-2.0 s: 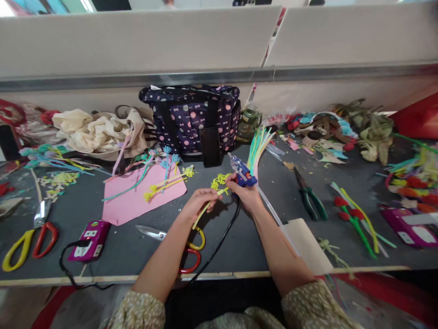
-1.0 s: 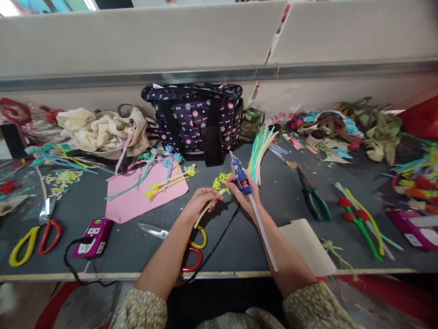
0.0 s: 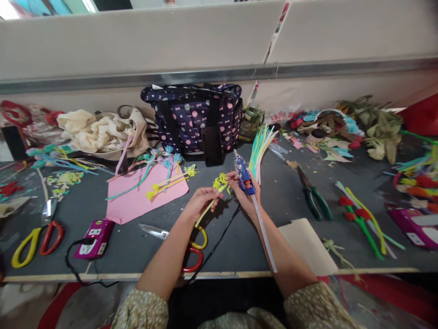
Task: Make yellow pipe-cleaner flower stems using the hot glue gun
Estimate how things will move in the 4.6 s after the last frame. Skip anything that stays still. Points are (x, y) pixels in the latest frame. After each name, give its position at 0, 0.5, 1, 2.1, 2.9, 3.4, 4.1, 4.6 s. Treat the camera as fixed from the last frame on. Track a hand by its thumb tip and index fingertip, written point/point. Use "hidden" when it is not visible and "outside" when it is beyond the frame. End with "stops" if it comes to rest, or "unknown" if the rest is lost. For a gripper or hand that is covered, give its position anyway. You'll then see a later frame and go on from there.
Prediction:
blue hot glue gun: (244, 175) (239, 176) (234, 179) (239, 176) (241, 175) (241, 176) (243, 174) (228, 187)
yellow pipe-cleaner stem: (209, 207) (210, 200) (210, 198) (208, 205) (209, 204) (210, 204) (211, 203) (205, 195)
left hand: (221, 193)/(223, 196) (214, 186)/(215, 186) (212, 185)/(212, 185) (219, 189)/(218, 193) (220, 192)/(220, 194) (221, 192)/(221, 194) (220, 189)/(220, 192) (205, 181)/(208, 182)
right hand: (230, 181)/(232, 177) (227, 183)/(229, 181) (223, 187)/(224, 184) (224, 184)/(227, 182) (226, 183)/(230, 182) (226, 183)/(231, 183) (229, 180)/(231, 180) (218, 194)/(219, 193)

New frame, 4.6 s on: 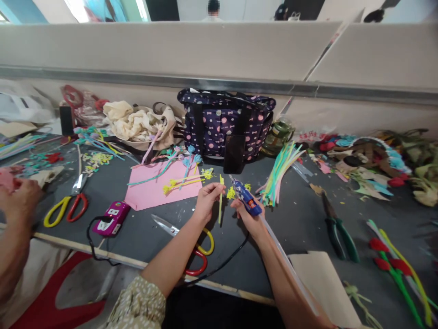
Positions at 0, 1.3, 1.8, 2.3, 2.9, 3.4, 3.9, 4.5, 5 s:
blue hot glue gun: (246, 197) (243, 201) (243, 201) (242, 201) (254, 189) (245, 192) (257, 189) (257, 189) (266, 187)
yellow pipe-cleaner stem: (221, 200) (220, 200) (220, 199) (219, 199) (218, 197) (217, 198) (223, 204) (225, 205) (221, 210)
left hand: (224, 186)/(226, 188) (223, 186)/(225, 187) (223, 186)/(225, 188) (222, 185)/(224, 189) (221, 184)/(222, 186) (220, 183)/(221, 186) (230, 191)/(231, 194) (231, 192)/(231, 193) (235, 197)/(233, 200)
right hand: (235, 202)/(235, 202) (229, 207)/(233, 203) (230, 206)/(232, 204) (228, 207)/(231, 203) (245, 194)/(249, 195) (244, 203)/(247, 198) (242, 195)/(244, 195) (241, 194)/(243, 193) (249, 192)/(253, 191)

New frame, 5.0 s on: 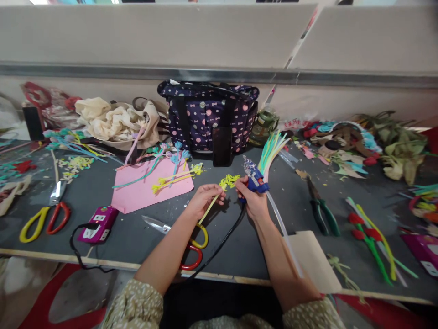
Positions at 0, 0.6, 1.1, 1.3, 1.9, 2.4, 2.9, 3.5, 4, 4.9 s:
blue hot glue gun: (254, 176) (252, 178) (251, 178) (251, 178) (250, 178) (252, 179) (249, 180) (236, 189) stops
yellow pipe-cleaner stem: (211, 204) (212, 207) (212, 207) (212, 206) (212, 207) (214, 206) (213, 196) (210, 190) stops
left hand: (225, 190)/(223, 193) (227, 194)/(225, 196) (227, 194)/(225, 196) (227, 194)/(226, 196) (227, 194)/(226, 196) (228, 193)/(226, 196) (219, 184)/(219, 184) (211, 180)/(211, 180) stops
right hand: (238, 183)/(242, 182) (235, 185)/(238, 186) (234, 185)/(237, 186) (234, 185)/(237, 187) (234, 185)/(238, 186) (235, 184)/(237, 184) (237, 183)/(233, 186) (226, 194)/(221, 202) (223, 194)/(223, 200) (222, 195)/(225, 203)

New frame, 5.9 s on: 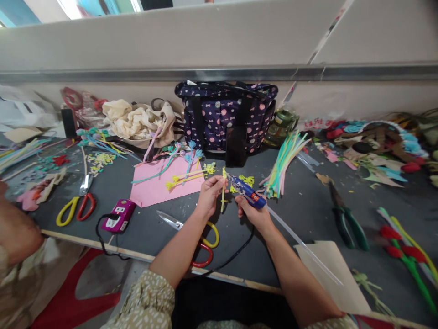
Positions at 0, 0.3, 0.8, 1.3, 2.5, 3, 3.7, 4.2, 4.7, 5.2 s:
blue hot glue gun: (249, 193) (249, 193) (249, 194) (249, 194) (237, 188) (225, 191) (262, 180) (237, 190) (259, 180) (273, 180)
yellow pipe-cleaner stem: (223, 190) (223, 190) (223, 190) (223, 190) (208, 184) (204, 183) (220, 191) (213, 187) (221, 190) (225, 196)
left hand: (226, 180)/(226, 181) (226, 180)/(226, 181) (226, 179)/(226, 181) (226, 180)/(225, 181) (206, 172)/(206, 175) (203, 172)/(204, 177) (225, 180)/(224, 182) (216, 175)/(215, 177) (225, 179)/(224, 182) (233, 185)/(232, 188)
right hand: (234, 198)/(239, 204) (233, 199)/(239, 204) (233, 200)/(239, 206) (233, 199)/(239, 205) (232, 197)/(233, 192) (229, 200)/(229, 197) (247, 184)/(250, 185) (238, 201)/(240, 194) (246, 187)/(250, 186) (256, 181)/(259, 181)

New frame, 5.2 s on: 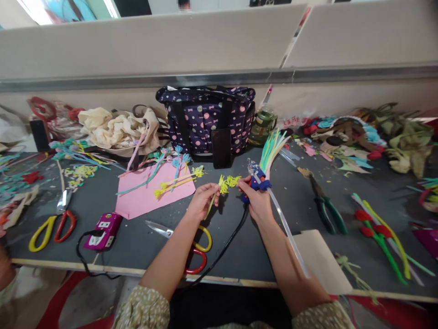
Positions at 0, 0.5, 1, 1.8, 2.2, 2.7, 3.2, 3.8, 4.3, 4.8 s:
blue hot glue gun: (257, 178) (251, 179) (249, 180) (246, 181) (246, 181) (250, 181) (250, 181) (245, 183) stops
left hand: (220, 187)/(220, 190) (226, 192)/(224, 196) (227, 193)/(225, 197) (227, 194)/(225, 197) (228, 194)/(225, 198) (227, 193)/(224, 197) (218, 185)/(218, 189) (224, 190)/(224, 194) (226, 192)/(225, 194) (215, 183)/(214, 182)
right hand: (241, 181)/(245, 180) (239, 184)/(242, 183) (237, 186)/(240, 186) (237, 187)/(240, 187) (237, 187)/(240, 187) (238, 185)/(242, 185) (236, 185)/(239, 187) (226, 191)/(230, 186) (226, 192)/(232, 186) (233, 190)/(233, 188)

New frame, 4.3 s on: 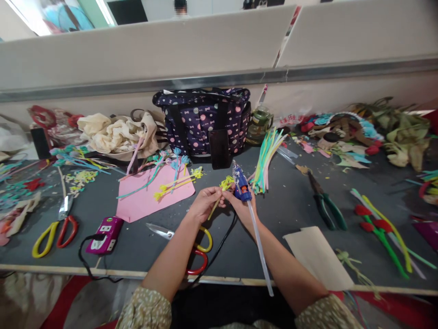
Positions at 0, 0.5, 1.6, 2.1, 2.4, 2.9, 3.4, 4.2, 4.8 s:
blue hot glue gun: (242, 184) (241, 184) (232, 192) stops
yellow pipe-cleaner stem: (216, 204) (209, 193) (205, 192) stops
left hand: (224, 192)/(224, 194) (213, 183)/(213, 183) (208, 181)/(208, 181) stops
right hand: (224, 192)/(231, 186) (231, 190)/(231, 187) (221, 200)/(222, 197) (221, 199)/(222, 198) (221, 199)/(223, 200) (221, 199)/(224, 200) (220, 200)/(223, 195) stops

